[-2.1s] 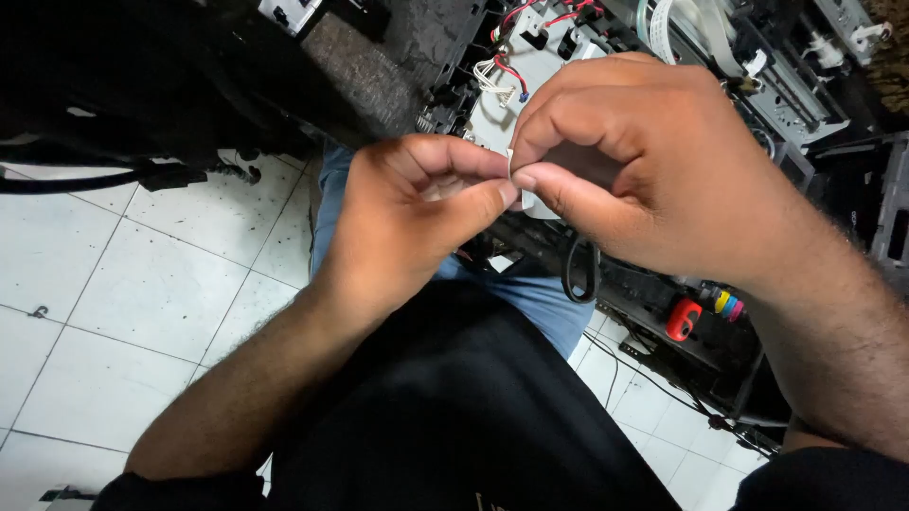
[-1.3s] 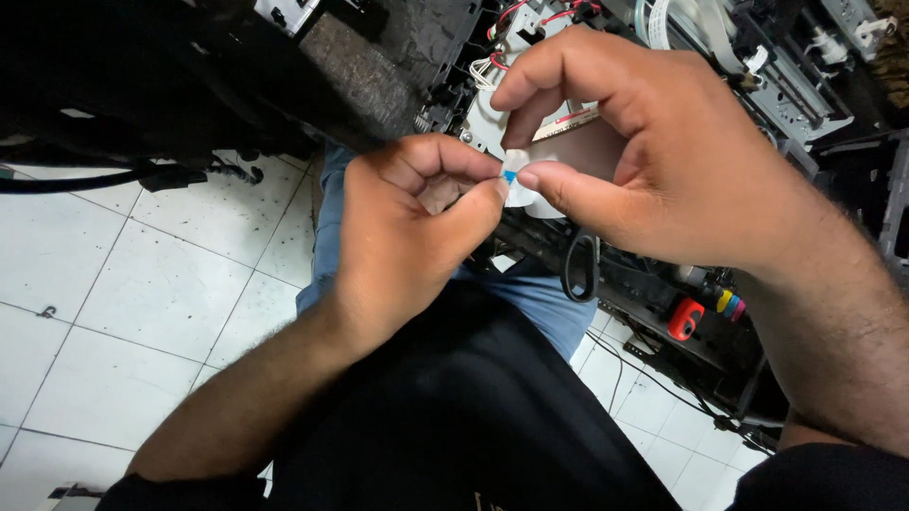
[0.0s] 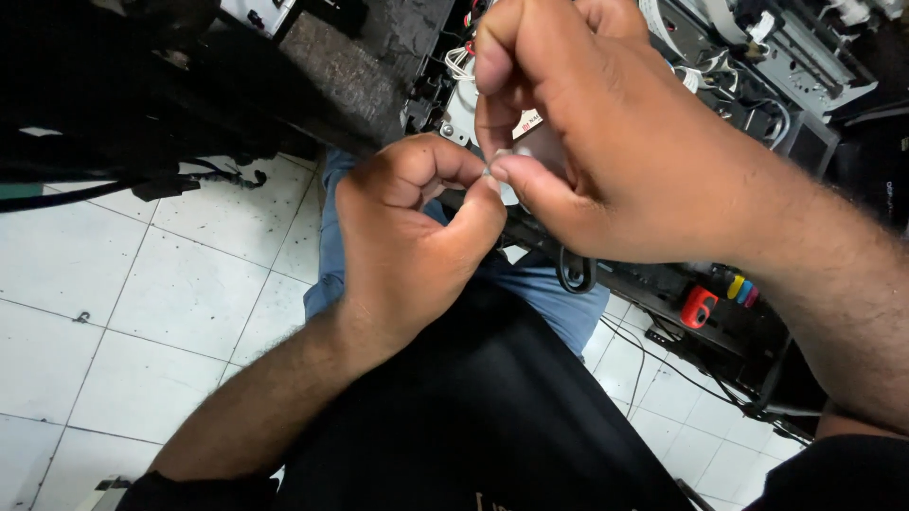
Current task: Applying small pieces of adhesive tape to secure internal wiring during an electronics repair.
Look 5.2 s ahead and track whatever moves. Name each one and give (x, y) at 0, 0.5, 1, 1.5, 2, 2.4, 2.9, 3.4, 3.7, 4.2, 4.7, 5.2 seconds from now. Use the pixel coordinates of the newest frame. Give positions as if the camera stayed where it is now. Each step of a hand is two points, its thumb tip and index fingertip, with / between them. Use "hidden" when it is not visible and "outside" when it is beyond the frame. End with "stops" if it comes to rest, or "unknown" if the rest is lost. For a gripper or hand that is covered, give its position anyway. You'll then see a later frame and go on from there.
roll of white double-sided tape: (544, 149) (563, 144) (566, 161) (598, 160) (617, 124) (618, 116) (632, 131) (594, 101) (579, 104) (625, 124) (658, 118) (721, 114)
black-handled scissors: (574, 264) (574, 264) (574, 264) (574, 264) (574, 264) (574, 264) (610, 197) (640, 220) (639, 259) (628, 397) (649, 384) (711, 325)
small blue and white plastic tab: hidden (488, 179) (506, 189) hidden hidden hidden hidden hidden hidden (532, 156) hidden hidden
left hand: (494, 170)/(484, 186) (485, 188)/(478, 182) (469, 193)/(488, 195) (567, 172)/(591, 137) (579, 145)/(580, 146) (589, 108)/(601, 107) (594, 110)/(631, 111) (565, 93)/(576, 74) (521, 148)/(530, 86) (523, 116)/(552, 142) (527, 139)/(561, 85) (645, 104)/(698, 31)
right hand: (526, 162)/(497, 96) (534, 170)/(494, 79) (522, 117)/(540, 82) (581, 73)/(563, 17) (720, 105)/(796, 17) (612, 254)/(659, 218) (632, 252)/(657, 190) (659, 294)/(678, 230) (660, 335)/(671, 284) (637, 376)/(616, 313) (628, 426)/(628, 333) (731, 429)/(615, 316)

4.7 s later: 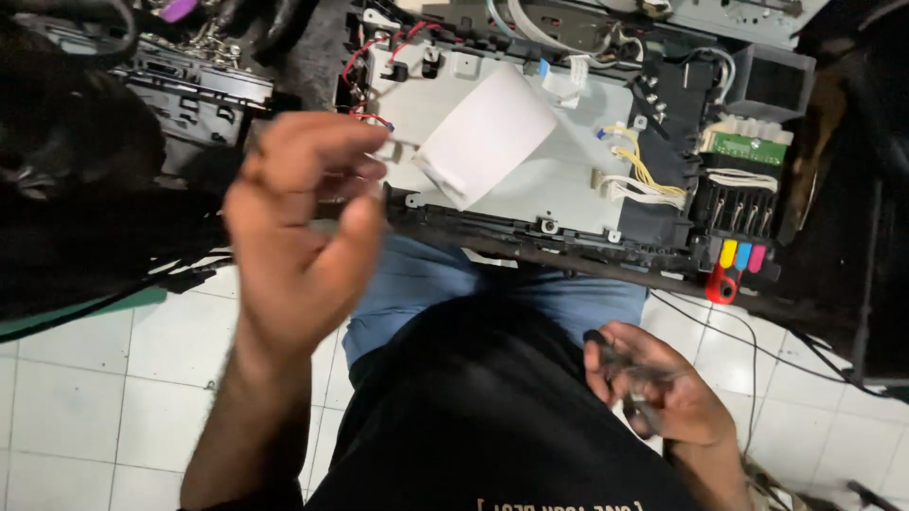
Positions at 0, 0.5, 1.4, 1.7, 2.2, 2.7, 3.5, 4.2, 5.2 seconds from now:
roll of white double-sided tape: (483, 136) (543, 114) (544, 130) (464, 184) (453, 167) (494, 182) (507, 190) (490, 175) (464, 158)
black-handled scissors: (636, 378) (689, 320) (713, 302) (500, 323) (581, 300) (524, 264) (519, 336) (536, 333) (416, 309)
small blue and white plastic tab: hidden hidden hidden (407, 263) (408, 262) (450, 269) (440, 249) (425, 232) (402, 232)
left hand: (365, 190)/(378, 139) (481, 124)/(481, 56) (496, 138)/(528, 142) (374, 215)/(412, 242) (382, 211)/(410, 241) (414, 212)/(451, 252) (445, 267)/(434, 251) (422, 234)/(425, 233) (398, 235)/(398, 240)
right hand: (631, 425)/(612, 326) (710, 416)/(580, 313) (686, 413)/(601, 296) (586, 428)/(503, 342) (590, 390)/(591, 298) (508, 236)/(585, 208) (507, 258)/(572, 255) (576, 290)/(628, 254) (526, 376)/(490, 315)

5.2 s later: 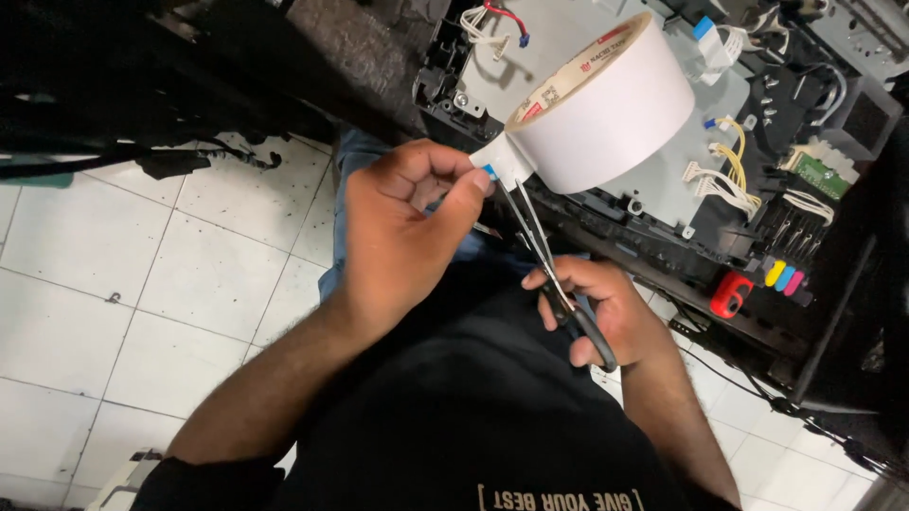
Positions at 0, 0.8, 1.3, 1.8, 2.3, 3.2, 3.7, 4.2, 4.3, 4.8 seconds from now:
black-handled scissors: (548, 267) (521, 238) (513, 229) (514, 230) (510, 229) (505, 225) stops
left hand: (482, 174)/(481, 180) (472, 168)/(471, 187) (469, 169)/(462, 190) (469, 168)/(462, 187) (469, 168)/(462, 187) (467, 173)/(463, 192) stops
right hand: (582, 358)/(529, 286) (548, 326)/(496, 256) (540, 317)/(491, 247) (545, 326)/(489, 251) (537, 321)/(483, 246) (531, 318)/(481, 248) (527, 314)/(485, 249) (522, 303)/(485, 249) stops

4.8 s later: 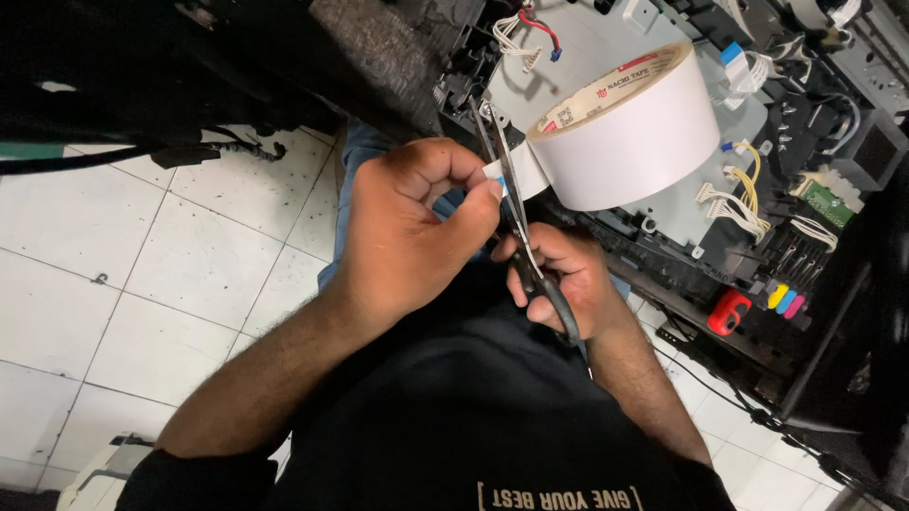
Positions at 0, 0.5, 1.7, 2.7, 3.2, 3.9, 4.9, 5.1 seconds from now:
roll of white double-sided tape: (625, 126) (624, 128) (632, 124) (648, 118) (637, 143) stops
black-handled scissors: (521, 236) (520, 233) (563, 277) (617, 344) (632, 353) (611, 347) (604, 343) (602, 343)
small blue and white plastic tab: (501, 185) (501, 184) (524, 210) (563, 234) (636, 255) (636, 255) (633, 254) (628, 255)
left hand: (489, 182)/(484, 202) (488, 181)/(483, 200) (506, 224)/(509, 209) (548, 227)/(545, 239) (617, 254)/(605, 271) (619, 249)/(598, 270) (613, 247)/(588, 270) (608, 249)/(583, 271)
right hand: (535, 312)/(503, 257) (531, 308)/(504, 257) (599, 365)/(520, 265) (652, 424)/(574, 334) (663, 431)/(585, 361) (605, 414)/(575, 365) (593, 407)/(575, 364) (589, 411)/(574, 364)

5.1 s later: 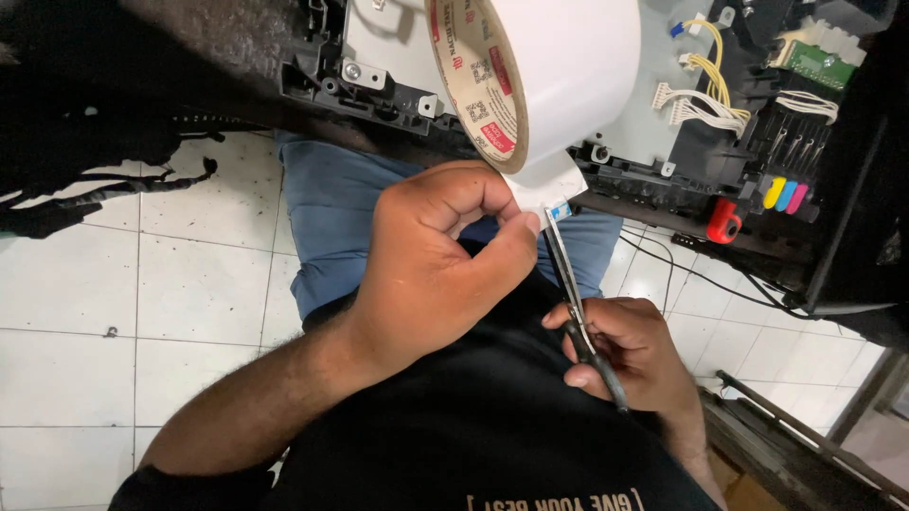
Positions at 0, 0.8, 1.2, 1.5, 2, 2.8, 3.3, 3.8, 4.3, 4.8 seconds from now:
roll of white double-sided tape: (534, 65) (532, 63) (531, 62) (526, 43) outside outside outside (524, 1) stops
black-handled scissors: (574, 302) (572, 302) (570, 301) (575, 291) (597, 273) (825, 160) (779, 113) (780, 92) (798, 95) (784, 77)
small blue and white plastic tab: (557, 213) (552, 213) (551, 210) (566, 193) (591, 164) (564, 175) (564, 180) (571, 183) stops
left hand: (532, 210)/(508, 246) (528, 209)/(500, 247) (532, 208)/(499, 246) (536, 194)/(511, 230) (558, 169)/(553, 188) (538, 175)/(535, 190) (534, 178)/(518, 197) (542, 180)/(524, 207) (554, 177)/(545, 195) (553, 182)/(538, 194)
right hand: (570, 382)/(551, 329) (563, 378)/(551, 331) (564, 376)/(550, 329) (563, 364)/(555, 316) (622, 386)/(567, 290) (601, 195)/(693, 144) (571, 193)/(654, 118) (580, 185)/(648, 117) (597, 182)/(662, 120) (590, 184)/(653, 113)

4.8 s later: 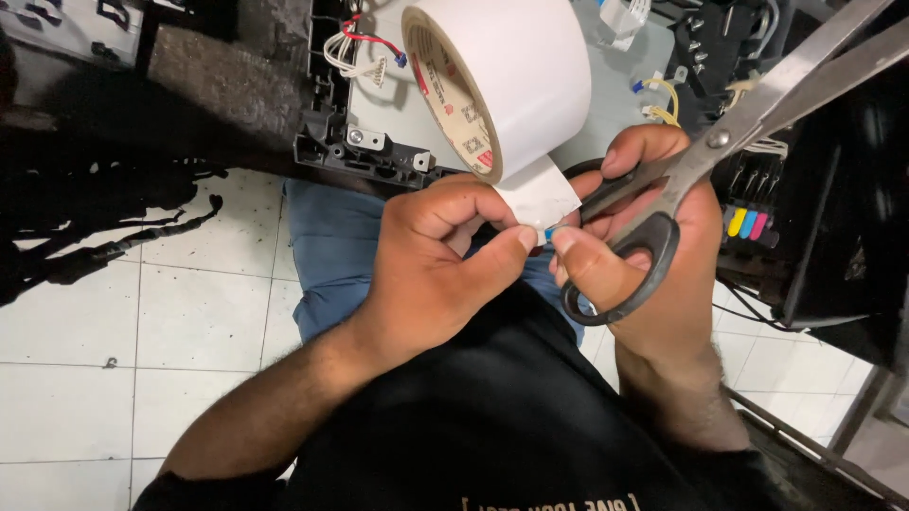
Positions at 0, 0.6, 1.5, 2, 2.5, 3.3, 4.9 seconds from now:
roll of white double-sided tape: (497, 84) (500, 80) (501, 83) (513, 89) (497, 114) (527, 110) hidden
black-handled scissors: (712, 146) (690, 133) (792, 113) (653, 32) (648, 6) outside (748, 307)
small blue and white plastic tab: (550, 233) (549, 234) (605, 189) (591, 154) (578, 122) stops
left hand: (531, 227)/(518, 239) (531, 223)/(515, 242) (468, 247)/(451, 211) (427, 236)/(457, 194) (345, 263)/(324, 94) (502, 78)/(446, 151) unknown
right hand: (560, 232)/(612, 170) (558, 232)/(599, 167) (621, 189)/(681, 140) (595, 140)/(632, 68) (594, 134)/(639, 57) (734, 297)/(842, 252) (699, 337)/(705, 304)

